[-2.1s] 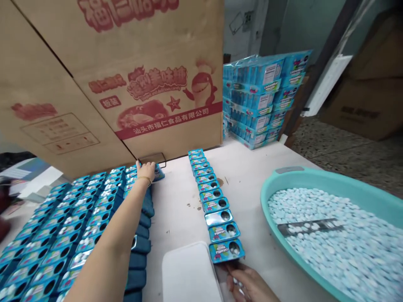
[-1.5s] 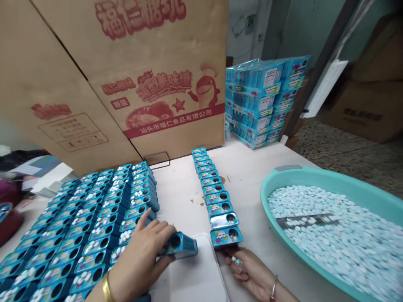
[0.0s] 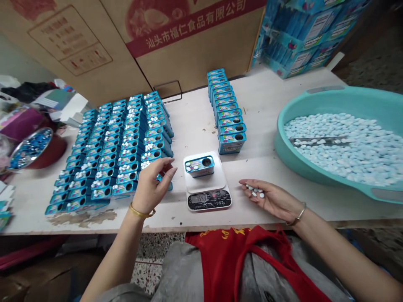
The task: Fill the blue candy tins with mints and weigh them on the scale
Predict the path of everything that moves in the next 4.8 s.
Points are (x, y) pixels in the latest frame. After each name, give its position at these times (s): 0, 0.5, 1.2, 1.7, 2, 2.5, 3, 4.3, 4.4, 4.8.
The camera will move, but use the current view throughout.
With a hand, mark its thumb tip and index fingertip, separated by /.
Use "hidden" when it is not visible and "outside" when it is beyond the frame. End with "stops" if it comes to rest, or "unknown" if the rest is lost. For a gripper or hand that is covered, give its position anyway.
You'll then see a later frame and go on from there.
blue candy tin: (200, 166) (200, 166) (200, 166) (205, 162) (238, 151) (236, 148) (236, 151) stops
blue candy tin: hidden (151, 184) (151, 184) (151, 184) (151, 184) (151, 184) (155, 189) (203, 167) stops
handful of white mints: (256, 192) (241, 187) (252, 186) (260, 185) (265, 184) (269, 186) (252, 197) hidden hidden (250, 208)
left hand: (175, 169)/(176, 162) (191, 183)/(188, 165) (206, 169)/(201, 148) (211, 169)/(209, 154) (242, 159)/(239, 145) (245, 153)/(243, 142) (163, 191)/(157, 188) (253, 218)/(251, 217) (253, 217)/(252, 217) (247, 208)/(246, 206)
right hand: (247, 183)/(241, 181) (230, 179)/(226, 178) (213, 164)/(210, 171) (222, 149)/(216, 155) (254, 164)/(247, 172) (260, 166)/(252, 173) (242, 184)/(240, 188) (244, 205)/(245, 207) (243, 208)/(250, 209) (242, 195)/(238, 194)

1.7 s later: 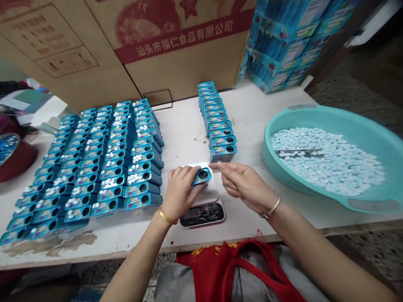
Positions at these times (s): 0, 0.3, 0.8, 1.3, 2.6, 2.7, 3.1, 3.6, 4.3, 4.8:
blue candy tin: (200, 176) (232, 165) stops
blue candy tin: (142, 201) (142, 201) (142, 201) (145, 206) (197, 181) stops
handful of white mints: (255, 200) (260, 199) (264, 201) (247, 212) hidden hidden (246, 225) (230, 186) (263, 235) (251, 228)
left hand: (206, 184)/(204, 168) (236, 173)/(233, 159) (238, 166)/(236, 155) (154, 209)/(147, 205) (249, 234)/(247, 233) (249, 233)/(248, 233) (243, 225)/(242, 222) (206, 176)/(210, 177) (266, 233)/(261, 227) (225, 199)/(229, 195)
right hand: (218, 165)/(211, 170) (248, 179)/(241, 187) (254, 181)/(246, 187) (237, 198)/(235, 202) (240, 221)/(241, 222) (239, 224)/(246, 225) (238, 211)/(234, 210) (231, 173)/(222, 172) (256, 222)/(254, 218) (245, 215)/(238, 209)

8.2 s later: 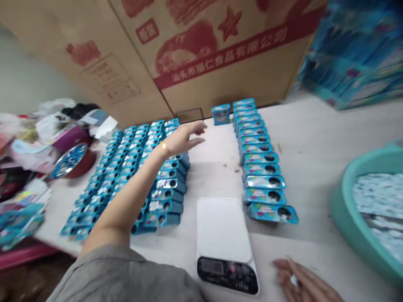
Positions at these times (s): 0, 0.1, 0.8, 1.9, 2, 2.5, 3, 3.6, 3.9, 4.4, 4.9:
blue candy tin: (162, 220) (162, 220) (222, 228) (223, 234) (223, 233) (228, 246) (226, 241) (221, 227) (222, 231) stops
handful of white mints: hidden (296, 288) outside outside outside (258, 268) (254, 265) (274, 286) outside outside outside
left hand: (203, 142)/(207, 132) (186, 188)/(186, 181) (228, 243)/(223, 236) (212, 242)/(210, 220) (222, 251)/(213, 215) (227, 256)/(249, 264) (223, 253)/(245, 260) (224, 236)/(216, 215) (243, 296)/(241, 273) outside outside

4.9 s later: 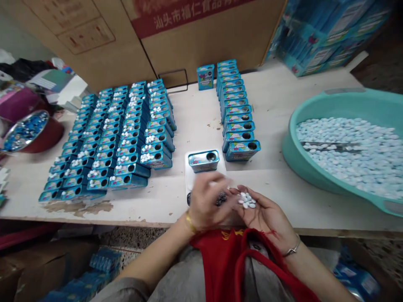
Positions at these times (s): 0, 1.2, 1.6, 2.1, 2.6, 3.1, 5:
blue candy tin: (203, 160) (204, 158) (207, 160) (207, 160) (207, 160) (207, 160) (188, 97)
handful of white mints: (246, 200) (241, 185) (247, 196) (261, 216) (250, 208) (246, 195) hidden
left hand: (238, 197)/(232, 179) (210, 166)/(200, 153) (206, 171)/(197, 154) (253, 214)/(253, 210) (243, 206)/(248, 203) (219, 157)/(223, 154) (189, 104)/(190, 95)
right hand: (245, 192)/(242, 187) (240, 176)/(234, 172) (245, 188)/(238, 182) (254, 205)/(251, 196) (247, 197)/(243, 191) (244, 186)/(233, 179) unknown

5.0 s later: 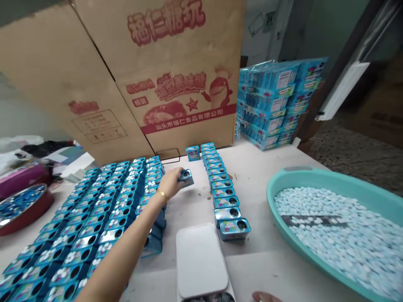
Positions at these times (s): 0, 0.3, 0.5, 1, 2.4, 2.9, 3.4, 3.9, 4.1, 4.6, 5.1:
blue candy tin: (184, 177) (193, 158) (195, 158) (199, 162) stops
blue candy tin: (150, 244) (149, 246) (148, 247) (147, 251) (203, 255) (201, 256) (203, 252) stops
handful of white mints: hidden hidden hidden outside outside outside (206, 292) (218, 298) (224, 300) outside outside
left hand: (185, 183)/(186, 175) (193, 160)/(194, 154) (195, 157)/(195, 152) (155, 256)/(151, 248) (168, 256)/(166, 242) (191, 271)/(195, 247) (197, 262)/(196, 256) (203, 287)/(207, 279) (182, 265)/(183, 255) (174, 257)/(174, 248) (203, 272)/(197, 236)

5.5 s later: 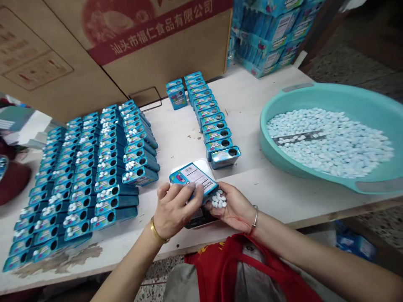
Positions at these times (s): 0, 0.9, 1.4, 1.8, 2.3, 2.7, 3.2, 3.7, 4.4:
handful of white mints: (219, 200) (219, 199) (223, 198) (238, 206) (261, 220) (258, 225) (242, 208) (237, 197) (262, 213)
left hand: (195, 196)/(207, 191) (192, 196)/(198, 192) (196, 192)/(190, 181) (201, 198)/(191, 181) (262, 234)/(259, 230) (257, 235)/(252, 231) (236, 214)/(237, 212) (202, 180)/(206, 176) (174, 183)/(175, 183)
right hand: (209, 184)/(206, 187) (209, 184)/(204, 187) (215, 187)/(211, 190) (231, 196)/(224, 194) (248, 210)/(243, 205) (245, 213)/(242, 208) (233, 196)/(227, 191) (232, 186)/(225, 181) (253, 197)/(251, 202)

